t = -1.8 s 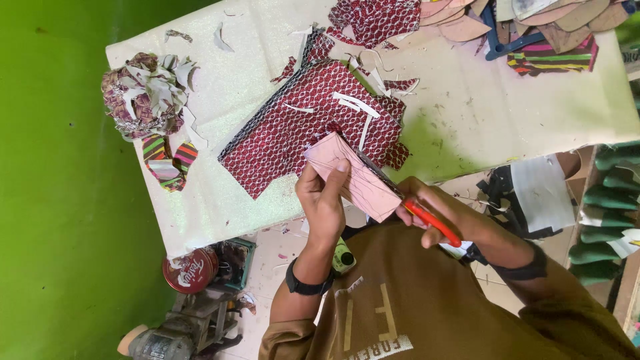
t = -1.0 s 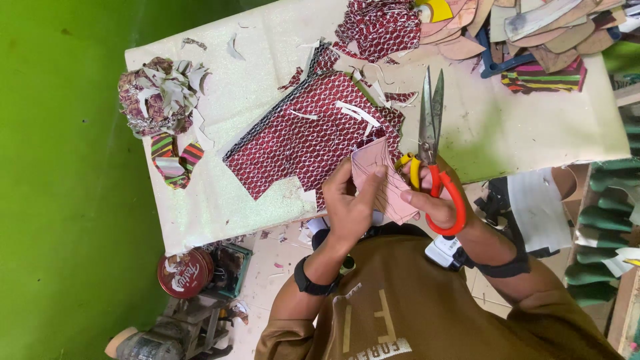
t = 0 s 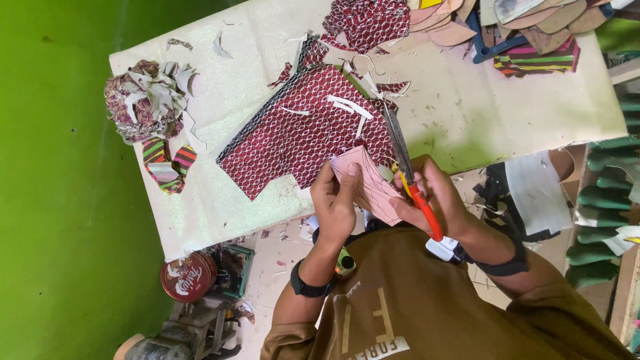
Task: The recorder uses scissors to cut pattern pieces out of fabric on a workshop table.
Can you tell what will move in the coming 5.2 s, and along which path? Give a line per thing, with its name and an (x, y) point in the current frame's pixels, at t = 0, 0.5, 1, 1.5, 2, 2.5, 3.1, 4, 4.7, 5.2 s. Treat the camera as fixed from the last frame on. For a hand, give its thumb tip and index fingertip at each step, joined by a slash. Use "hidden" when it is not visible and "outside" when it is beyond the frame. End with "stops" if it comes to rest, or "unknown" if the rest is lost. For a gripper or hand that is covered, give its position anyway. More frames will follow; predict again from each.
scissors with red and yellow handles: (408, 180) (398, 191) (405, 205) (399, 197) (397, 199) (395, 197) (396, 193) (399, 198) stops
pink pattern template: (369, 185) (358, 188) (368, 188) (371, 191) (371, 194) (372, 196) (378, 196) (363, 196) (362, 204) (357, 210)
small red patterned fabric piece: (383, 173) (392, 199) hidden hidden hidden hidden hidden hidden hidden hidden
left hand: (353, 168)/(357, 165) (333, 166)/(339, 161) (345, 165)/(351, 159) (349, 167)/(356, 162) (350, 172)/(355, 170) (351, 171)/(354, 175) (356, 171)/(361, 169) (345, 171)/(348, 169) (353, 174)/(357, 174) (351, 177)/(356, 172)
right hand: (394, 205)/(403, 178) (395, 229)/(395, 182) (398, 242)/(380, 184) (401, 244)/(380, 190) (399, 246)/(381, 185) (399, 248)/(387, 187) (402, 253)/(391, 177) (399, 230)/(390, 201) (415, 234)/(402, 196) (424, 242)/(399, 206)

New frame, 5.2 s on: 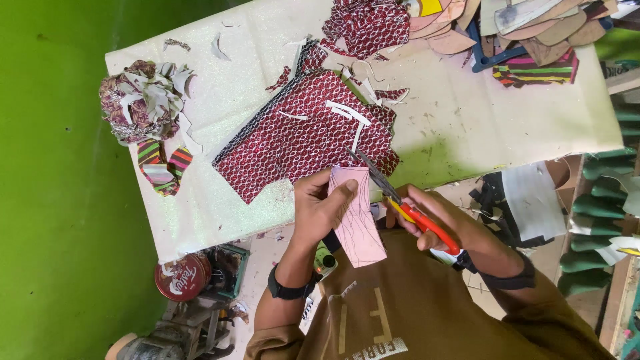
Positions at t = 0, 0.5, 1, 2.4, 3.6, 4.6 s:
scissors with red and yellow handles: (401, 203) (398, 205) (397, 206) (397, 215) (399, 219) (393, 219)
pink pattern template: (356, 216) (353, 217) (350, 220) (325, 229) (321, 233) (325, 237)
left hand: (351, 182)/(356, 178) (348, 186)/(354, 182) (347, 188)/(352, 189) (338, 200)/(330, 209) (336, 207)/(324, 219) (344, 210)/(337, 219)
right hand: (424, 251)/(398, 212) (413, 191)/(402, 221) (428, 254)/(389, 213) (435, 249)/(393, 222) (427, 267)/(403, 219) (421, 268)/(400, 227)

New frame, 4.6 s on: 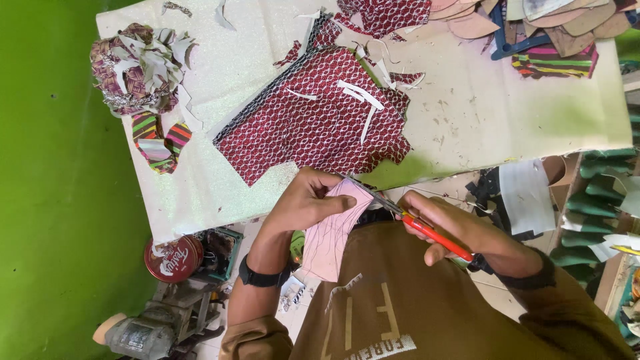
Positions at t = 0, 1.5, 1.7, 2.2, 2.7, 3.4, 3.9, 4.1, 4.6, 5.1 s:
scissors with red and yellow handles: (403, 213) (381, 208) (365, 209) (314, 209) (331, 150) (325, 144) (332, 169) stops
pink pattern template: (331, 228) (315, 230) (292, 230) (231, 225) (195, 185) (212, 188) (263, 190) (310, 160) (332, 140) (332, 140)
small red patterned fabric piece: hidden hidden hidden hidden hidden (181, 161) (240, 159) (253, 179) (270, 184) (316, 181)
left hand: (352, 201)/(345, 210) (336, 205)/(336, 208) (314, 205)/(315, 207) (249, 204)/(253, 204) (184, 161)/(193, 157) (207, 167)/(201, 167) (254, 161)/(256, 169) (249, 157)/(256, 167) (263, 166)/(272, 162) (331, 175)/(335, 154)
right hand: (431, 265)/(406, 221) (404, 260)/(385, 215) (377, 265)/(358, 219) (277, 257)/(288, 215) (306, 169)/(320, 148) (313, 158)/(314, 140) (278, 173)/(278, 163) (326, 149)/(327, 147) (348, 156)/(360, 145) (348, 158)/(350, 152)

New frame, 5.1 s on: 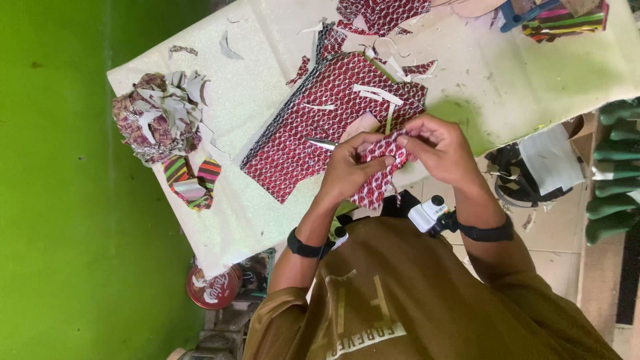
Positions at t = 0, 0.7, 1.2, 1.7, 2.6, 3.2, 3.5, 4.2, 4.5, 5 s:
pink pattern template: (361, 125) (361, 125) (361, 125) (361, 125) (361, 137) (352, 143) (342, 145) (342, 161) (307, 176) (288, 173)
small red patterned fabric piece: (378, 171) (461, 84) outside outside hidden hidden hidden hidden hidden hidden
large red patterned fabric sheet: (330, 120) (330, 120) (330, 120) (330, 120) (330, 120) (330, 120) (321, 132) (333, 129) (330, 127) (326, 126)
left hand: (391, 162)/(389, 141) (431, 94)/(428, 88) (386, 87)/(387, 80) (338, 116)/(339, 111) (295, 176)/(297, 168) (275, 199)/(270, 195) (277, 202)/(263, 197) (280, 196)/(281, 189) (279, 197)/(283, 189) (266, 200)/(274, 189)
right hand: (402, 141)/(402, 136) (490, 75)/(490, 71) outside unknown

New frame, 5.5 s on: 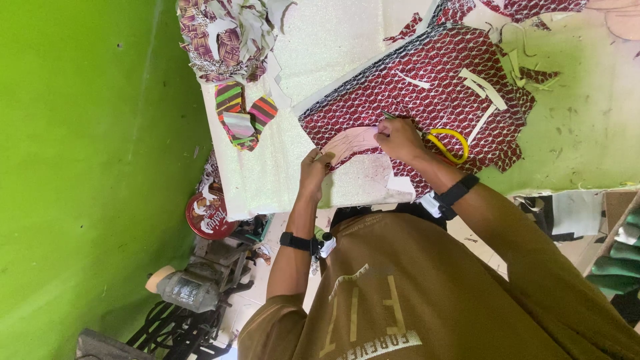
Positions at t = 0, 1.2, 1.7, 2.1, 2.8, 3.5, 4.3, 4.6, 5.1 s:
scissors with red and yellow handles: (430, 142) (430, 142) (430, 142) (430, 142) (430, 142) (419, 149) (409, 195) (401, 187) (397, 179)
large red patterned fabric sheet: (418, 98) (412, 101) (413, 101) (411, 99) (419, 104) (418, 111) (420, 106) stops
left hand: (331, 155)/(332, 152) (337, 154)/(335, 148) (345, 150)/(338, 138) (342, 149)/(340, 139) (342, 153)/(340, 143) (343, 153)/(343, 145) stops
right hand: (376, 137)/(377, 134) (367, 155)/(358, 142) (370, 160)/(356, 147) (373, 162)/(356, 146) (437, 153)/(441, 135) (431, 171)/(438, 150) (429, 195)/(401, 211) (420, 191)/(390, 202) (410, 186)/(386, 193)

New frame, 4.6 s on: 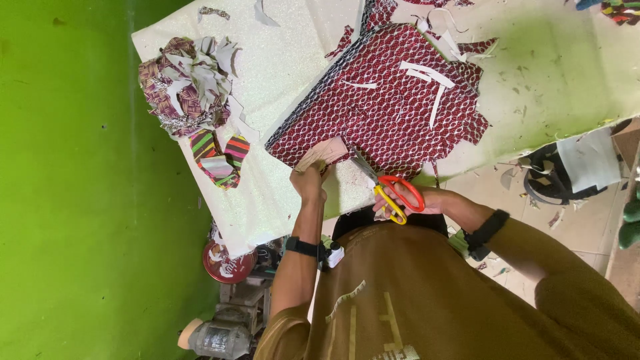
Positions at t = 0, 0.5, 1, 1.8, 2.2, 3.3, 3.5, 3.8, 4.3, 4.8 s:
scissors with red and yellow handles: (382, 183) (377, 175) (378, 174) (377, 173) (375, 173) (370, 174) (369, 174) (368, 174) (365, 170) (362, 167)
right hand: (396, 183)/(376, 200) (386, 180)/(370, 192) (385, 180)/(375, 194) (389, 172)/(377, 192) (386, 177)/(375, 194) (373, 175)/(374, 194) (372, 175)/(375, 194) (369, 177)/(371, 194) (366, 178)/(369, 190) (365, 173)/(367, 186)

